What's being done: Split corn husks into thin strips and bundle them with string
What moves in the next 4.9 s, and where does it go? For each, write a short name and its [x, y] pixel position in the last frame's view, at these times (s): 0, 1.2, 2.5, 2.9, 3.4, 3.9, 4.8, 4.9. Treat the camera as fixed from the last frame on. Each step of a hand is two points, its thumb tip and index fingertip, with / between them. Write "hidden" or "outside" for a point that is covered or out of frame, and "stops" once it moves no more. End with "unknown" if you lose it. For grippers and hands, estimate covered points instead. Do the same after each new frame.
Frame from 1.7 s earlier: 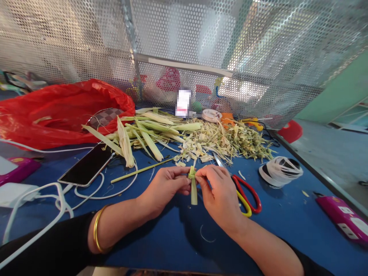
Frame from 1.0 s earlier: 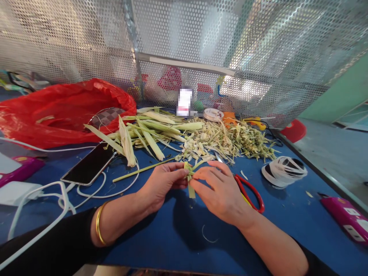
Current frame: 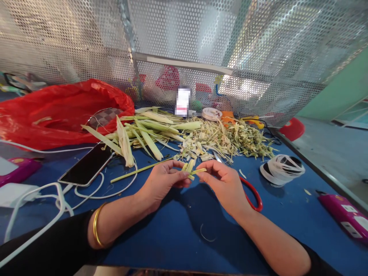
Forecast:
small green corn husk bundle: [190, 172] [192, 182] [189, 178] [192, 180] [194, 188] [197, 191] [196, 194] [197, 196]
left hand: [192, 172]/[186, 168] [194, 185]/[188, 181] [194, 183]/[195, 172] [193, 184]/[198, 173] [195, 191]/[191, 179] [198, 196]/[196, 202] [203, 200]/[192, 211] [203, 203]/[190, 215]
right hand: [199, 172]/[198, 172] [196, 183]/[195, 186] [195, 178]/[198, 175] [199, 172]/[200, 166] [194, 182]/[194, 186] [195, 180]/[198, 183] [191, 181]/[194, 186] [190, 181]/[194, 187]

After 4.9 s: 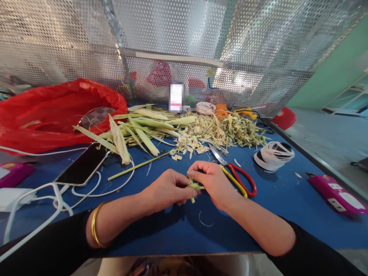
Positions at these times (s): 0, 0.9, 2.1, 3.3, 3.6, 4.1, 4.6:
small green corn husk bundle: [193, 186] [188, 168] [183, 163] [181, 162] [183, 162] [183, 167] [184, 165]
left hand: [200, 191]/[188, 204] [191, 164]/[191, 175] [187, 159]/[188, 167] [187, 157]/[185, 162] [191, 163]/[187, 165] [189, 165]/[186, 163] [188, 161]/[187, 163]
right hand: [186, 172]/[190, 177] [197, 158]/[193, 160] [191, 170]/[190, 159] [183, 173]/[185, 168] [187, 170]/[188, 175] [179, 179]/[183, 187] [191, 167]/[194, 176]

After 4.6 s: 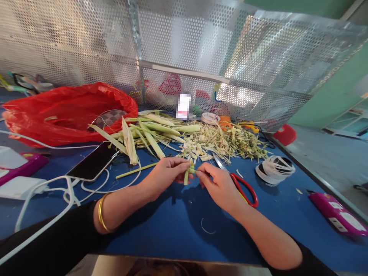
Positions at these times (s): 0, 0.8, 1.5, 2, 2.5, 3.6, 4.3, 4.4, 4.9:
small green corn husk bundle: [191, 169] [191, 173] [195, 182] [198, 178] [198, 180] [195, 178] [199, 179] [200, 178] [199, 183]
left hand: [196, 165]/[194, 168] [196, 176]/[198, 179] [201, 188]/[199, 188] [201, 180]/[203, 183] [202, 180]/[201, 188] [196, 178]/[194, 176] [207, 184]/[200, 178] [207, 182]/[198, 174] [206, 190]/[203, 184]
right hand: [197, 172]/[200, 181] [202, 177]/[207, 186] [195, 176]/[197, 180] [201, 170]/[201, 174] [201, 169]/[204, 176] [202, 166]/[201, 171] [199, 168]/[203, 176] [200, 166]/[206, 177] [200, 168]/[208, 179]

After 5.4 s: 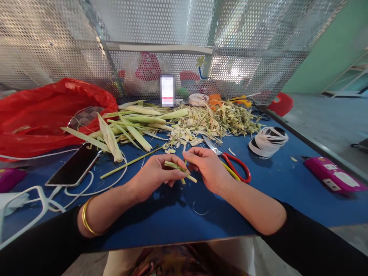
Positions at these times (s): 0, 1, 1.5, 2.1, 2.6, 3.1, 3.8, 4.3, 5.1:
small green corn husk bundle: [183, 172] [177, 163] [177, 172] [173, 162] [175, 164] [174, 158] stops
left hand: [189, 175]/[186, 171] [180, 156]/[184, 161] [186, 167]/[186, 174] [175, 150]/[178, 163] [184, 163]/[180, 167] [172, 148]/[175, 154] [180, 162]/[174, 167] [177, 154]/[174, 162] [178, 160]/[177, 164]
right hand: [182, 152]/[191, 162] [188, 147]/[185, 152] [185, 161]/[186, 167] [179, 163]/[185, 172] [184, 157]/[189, 169] [175, 168]/[183, 179] [176, 170]/[183, 177] [182, 165]/[182, 166] [176, 164]/[178, 169]

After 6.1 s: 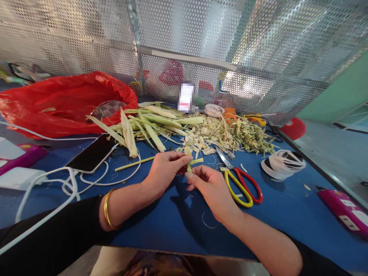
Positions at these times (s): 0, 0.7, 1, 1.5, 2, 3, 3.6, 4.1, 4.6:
small green corn husk bundle: [189, 163] [190, 166] [188, 168] [193, 164] [191, 165] [191, 167] [191, 171] [192, 172] [194, 177]
left hand: [194, 156]/[191, 165] [194, 156]/[190, 163] [192, 157]/[186, 165] [198, 164]/[192, 170] [196, 166]/[195, 168] [199, 164]/[195, 170] [200, 168]/[194, 172] [201, 178]/[198, 176] [200, 179]/[201, 181]
right hand: [186, 173]/[189, 178] [186, 173]/[189, 178] [187, 175]/[190, 182] [192, 170]/[192, 179] [189, 171]/[191, 179] [187, 175]/[191, 184] [196, 165]/[198, 169] [200, 166]/[201, 171] [195, 168]/[196, 169]

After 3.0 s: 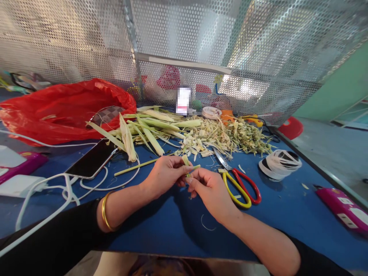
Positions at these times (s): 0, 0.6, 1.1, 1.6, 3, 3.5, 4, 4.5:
small green corn husk bundle: [189, 170] [189, 173] [190, 175] [193, 180] [193, 174] [189, 159] [191, 160] [190, 165]
left hand: [197, 167]/[193, 172] [198, 171]/[192, 175] [199, 180]/[196, 179] [198, 181]/[199, 183] [199, 172]/[196, 180] [193, 163]/[189, 154] [191, 159]/[191, 153] [194, 168]/[190, 157]
right hand: [185, 178]/[189, 187] [194, 168]/[196, 171] [197, 169]/[199, 174] [193, 171]/[194, 172] [201, 162]/[199, 166] [186, 174]/[188, 180] [190, 168]/[192, 179] [191, 175]/[196, 190]

